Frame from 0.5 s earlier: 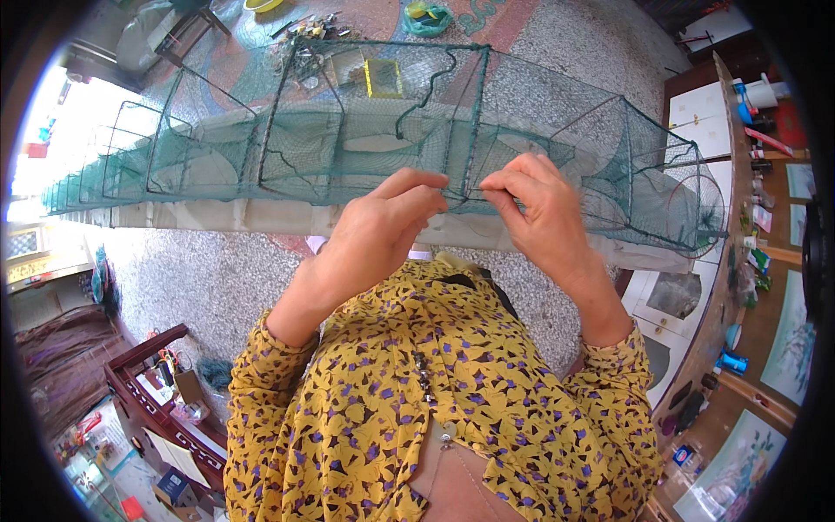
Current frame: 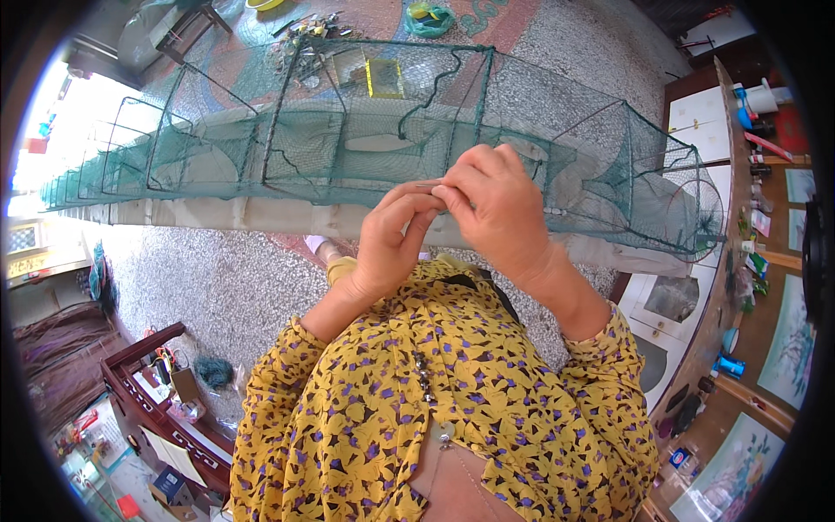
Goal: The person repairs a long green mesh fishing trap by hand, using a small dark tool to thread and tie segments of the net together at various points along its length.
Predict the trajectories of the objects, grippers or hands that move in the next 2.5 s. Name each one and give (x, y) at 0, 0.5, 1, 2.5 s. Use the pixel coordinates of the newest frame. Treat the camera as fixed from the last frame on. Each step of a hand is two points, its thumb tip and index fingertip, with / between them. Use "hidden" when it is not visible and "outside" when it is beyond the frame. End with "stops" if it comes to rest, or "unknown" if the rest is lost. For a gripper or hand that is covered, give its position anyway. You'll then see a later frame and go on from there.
small dark netting tool: (563, 204) (654, 201) (681, 186) hidden
left hand: (431, 210)/(439, 203) (442, 216)/(432, 169) (470, 227)/(478, 180) (449, 230)/(487, 200)
right hand: (448, 191)/(457, 189) (605, 212)/(590, 198) (665, 209)/(665, 191) (571, 203)/(589, 187)

